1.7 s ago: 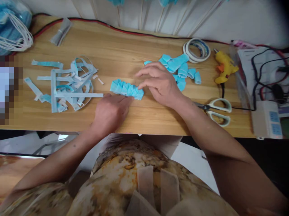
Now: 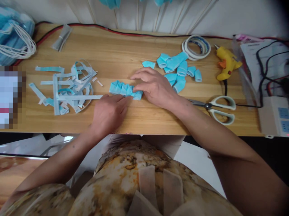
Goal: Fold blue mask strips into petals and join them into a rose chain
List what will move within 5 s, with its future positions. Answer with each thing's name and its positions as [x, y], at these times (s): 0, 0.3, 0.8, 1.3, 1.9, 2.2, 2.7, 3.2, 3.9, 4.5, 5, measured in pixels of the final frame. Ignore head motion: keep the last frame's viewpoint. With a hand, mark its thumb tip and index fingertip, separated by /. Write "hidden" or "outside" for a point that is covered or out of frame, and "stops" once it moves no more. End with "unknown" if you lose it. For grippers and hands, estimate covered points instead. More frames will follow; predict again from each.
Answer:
chain of folded blue petals: [126, 90] [126, 90] [126, 90] [127, 91] [130, 82] [138, 76] [148, 68] [146, 78] [146, 68] [143, 68] [140, 62]
left hand: [125, 103]/[130, 101] [125, 103]/[130, 103] [124, 104]/[130, 101] [124, 106]/[131, 100] [117, 78]/[117, 63] [128, 57]/[128, 67] [140, 40]/[138, 64] [140, 68]/[135, 77] [136, 55]/[136, 68] [139, 66]/[134, 74] [135, 59]/[132, 69]
right hand: [137, 87]/[133, 93] [138, 85]/[133, 91] [139, 83]/[136, 90] [120, 78]/[117, 81] [128, 61]/[133, 66] [143, 30]/[138, 51] [146, 38]/[149, 56] [152, 39]/[148, 64] [147, 47]/[150, 68] [143, 52]/[154, 72] [145, 51]/[148, 72]

